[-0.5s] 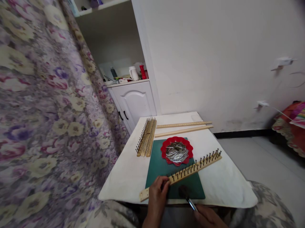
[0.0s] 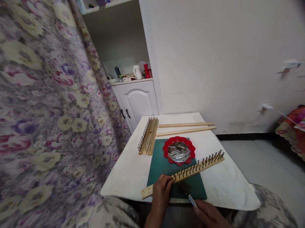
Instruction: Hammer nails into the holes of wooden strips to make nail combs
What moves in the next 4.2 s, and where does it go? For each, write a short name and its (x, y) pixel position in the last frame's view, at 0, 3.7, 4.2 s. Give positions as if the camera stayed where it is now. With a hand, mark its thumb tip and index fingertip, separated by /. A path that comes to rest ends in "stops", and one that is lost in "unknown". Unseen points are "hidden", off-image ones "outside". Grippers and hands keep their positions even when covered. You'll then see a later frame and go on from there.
left hand: (172, 179)/(174, 183) (160, 173)/(160, 175) (165, 179)/(167, 181)

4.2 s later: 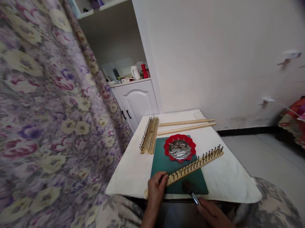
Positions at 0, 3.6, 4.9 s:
left hand: (167, 175)/(168, 177) (156, 176)/(157, 176) (169, 180)/(171, 183)

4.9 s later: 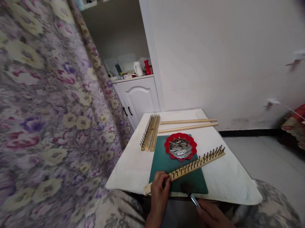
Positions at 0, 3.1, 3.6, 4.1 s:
left hand: (169, 178)/(170, 181) (159, 176)/(160, 178) (161, 176)/(163, 179) (162, 178)/(163, 180)

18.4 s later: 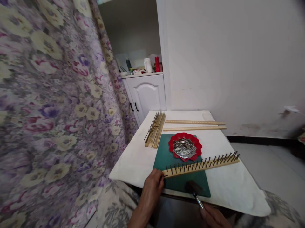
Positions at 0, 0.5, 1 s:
left hand: (162, 177)/(164, 181) (166, 172)/(166, 175) (168, 172)/(168, 176)

